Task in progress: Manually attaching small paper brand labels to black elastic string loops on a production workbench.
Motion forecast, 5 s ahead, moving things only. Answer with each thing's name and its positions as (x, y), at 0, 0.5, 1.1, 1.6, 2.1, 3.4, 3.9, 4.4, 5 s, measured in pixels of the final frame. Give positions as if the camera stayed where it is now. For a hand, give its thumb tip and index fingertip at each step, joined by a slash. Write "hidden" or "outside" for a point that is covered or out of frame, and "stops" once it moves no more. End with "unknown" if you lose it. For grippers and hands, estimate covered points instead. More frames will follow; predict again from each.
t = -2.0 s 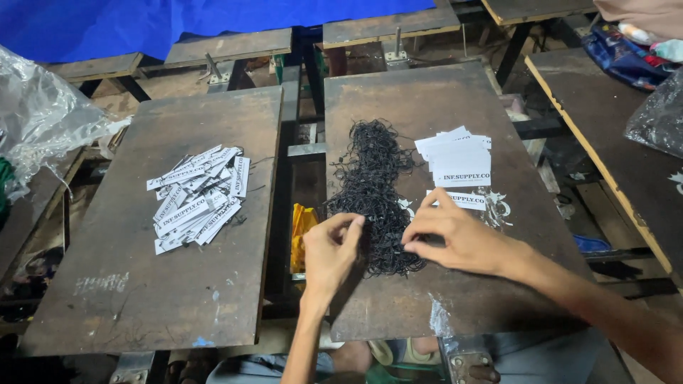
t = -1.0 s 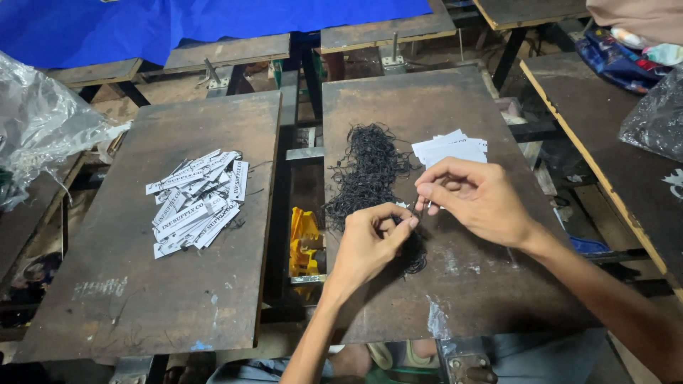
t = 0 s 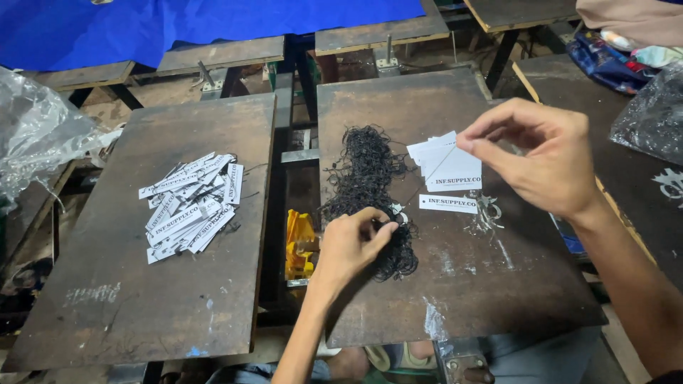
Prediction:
black elastic string loop: (429, 177) (451, 167) (442, 174) (439, 174) (398, 202) (402, 203) (405, 202) (403, 209) (399, 208)
left hand: (396, 226)/(387, 224) (379, 224)/(376, 225) (398, 214)/(398, 223) (380, 213)/(377, 224) (374, 201)/(376, 204) (394, 207)/(395, 206) (404, 212)/(396, 194) (388, 207)/(390, 200) (388, 213)/(389, 212)
right hand: (458, 146)/(465, 136) (495, 106)/(504, 105) (483, 125)/(493, 119) (493, 129)/(501, 127) (426, 204)/(416, 192) (412, 192)/(405, 191) (412, 194)/(407, 193) (416, 209)/(412, 211) (410, 205)/(406, 207)

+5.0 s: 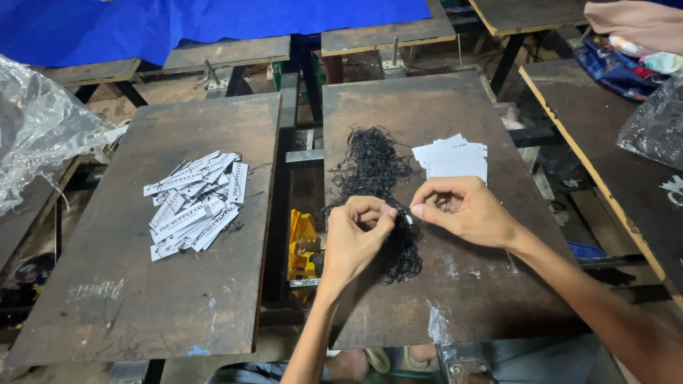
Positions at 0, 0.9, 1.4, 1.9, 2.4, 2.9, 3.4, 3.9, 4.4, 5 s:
black elastic string loop: (404, 211) (411, 207) (408, 212) (404, 210) (400, 210) (396, 196) (399, 199) (421, 202) (424, 201) (412, 212)
left hand: (394, 216)/(394, 215) (401, 215)/(401, 191) (399, 216)/(403, 207) (393, 211)/(397, 207) (386, 207)/(389, 205) (368, 205)/(371, 205) (376, 199)/(378, 195) (426, 213)/(420, 191) (419, 206)/(428, 203) (412, 213)/(409, 202)
right hand: (415, 209)/(412, 211) (421, 200)/(416, 199) (418, 210)/(417, 210) (414, 211)/(412, 214) (411, 214)/(408, 215) (423, 189)/(426, 193) (432, 199)/(417, 184) (425, 203)/(417, 186) (424, 205)/(415, 190) (458, 211)/(456, 207)

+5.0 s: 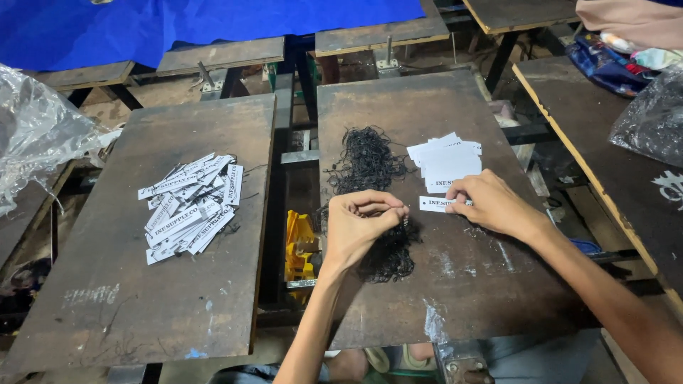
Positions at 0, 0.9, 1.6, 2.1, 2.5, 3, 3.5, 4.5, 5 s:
white paper brand label: (445, 205) (437, 198) (430, 200) (425, 203) (414, 205) (390, 194) (370, 200) (191, 215) (188, 218)
black elastic string loop: (406, 211) (401, 203) (398, 203) (397, 206) (397, 204) (400, 178) (399, 178) hidden hidden
left hand: (406, 212)/(403, 201) (401, 204)/(398, 194) (395, 206)/(384, 182) (394, 211)/(380, 187) (395, 210)/(396, 202) (356, 202)/(356, 198) (338, 208)/(340, 209) (159, 213)/(159, 205) (143, 230)/(143, 223)
right hand: (453, 210)/(451, 206) (437, 202)/(432, 186) (425, 201)/(417, 188) (418, 202)/(406, 192) (401, 198)/(402, 202) (449, 154)/(451, 160) (461, 146)/(464, 149) (430, 198)/(427, 196) (461, 168)/(458, 169)

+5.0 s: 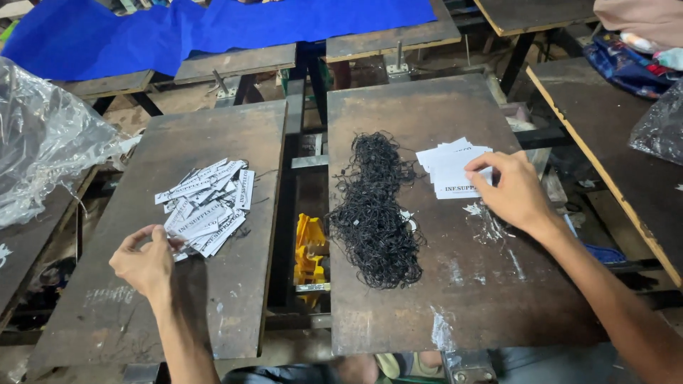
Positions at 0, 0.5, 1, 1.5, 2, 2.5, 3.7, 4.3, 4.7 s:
black elastic string loop: hidden hidden hidden (403, 280) (406, 233) (411, 218) (414, 200) (405, 211) (401, 228)
left hand: (159, 234)/(159, 227) (198, 215)/(198, 207) (349, 230)/(354, 225) (364, 232)/(368, 229) (387, 235)/(391, 224) (396, 230)/(405, 223) (392, 257)/(388, 254) (389, 234)/(391, 234) (381, 229)/(383, 233)
right hand: (471, 174)/(468, 174) (462, 198)/(457, 190) (414, 259)/(411, 259) (409, 287)/(412, 286) (420, 227)/(428, 229) (420, 207)/(422, 209) (431, 144)/(424, 148) (423, 194)/(414, 189) (422, 222)/(415, 231)

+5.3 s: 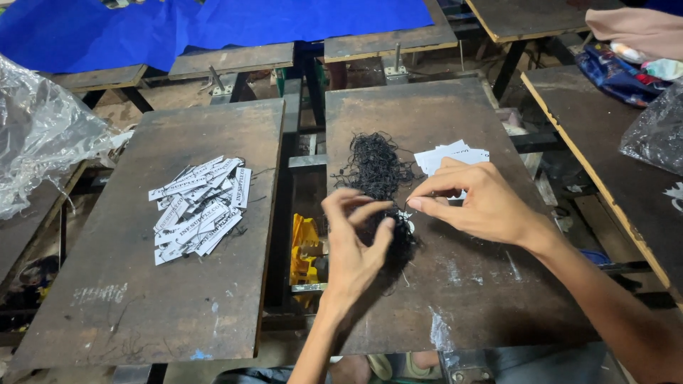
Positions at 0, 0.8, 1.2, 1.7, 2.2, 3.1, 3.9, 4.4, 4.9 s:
black elastic string loop: (401, 209) (398, 215) (396, 203) (394, 193) (399, 196) (425, 217) (404, 210) (398, 211) (397, 210)
left hand: (389, 222)/(360, 195) (399, 220)/(395, 212) (384, 209)/(386, 205) (371, 204)/(370, 202) (369, 203)/(363, 185) (426, 210)/(426, 204) (397, 206)/(401, 204) stops
right hand: (417, 200)/(410, 205) (410, 212)/(402, 210) (413, 196)/(407, 196) (420, 188)/(415, 187) (435, 197)/(409, 175) (435, 220)/(415, 154) (463, 202)/(463, 188) (468, 194)/(470, 186) (459, 197)/(456, 187)

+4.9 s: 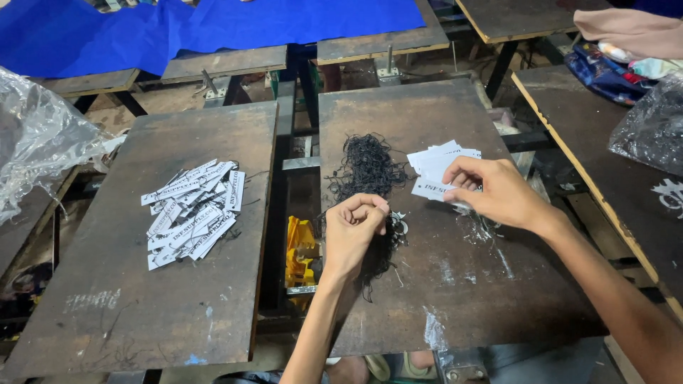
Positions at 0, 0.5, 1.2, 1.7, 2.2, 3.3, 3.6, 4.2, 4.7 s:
white paper brand label: (440, 192) (428, 210) (430, 213) (415, 214) (429, 213) (380, 199) (302, 187) (177, 210) (192, 222)
black elastic string loop: (388, 210) (395, 213) (400, 213) (401, 214) (425, 183) (369, 199) hidden hidden hidden
left hand: (386, 209)/(390, 206) (396, 212)/(400, 206) (397, 213)/(401, 213) (402, 213)/(405, 215) (393, 212)/(397, 222) (349, 208)/(356, 209) (273, 202)/(278, 202) (149, 235)/(151, 231) (149, 235)/(148, 235)
right hand: (450, 196)/(448, 186) (423, 207)/(423, 200) (427, 210)/(422, 206) (408, 213)/(403, 211) (453, 167)/(456, 158) (449, 196)/(444, 192) (428, 215)/(424, 203) (437, 199)/(435, 189) (456, 188)/(452, 180)

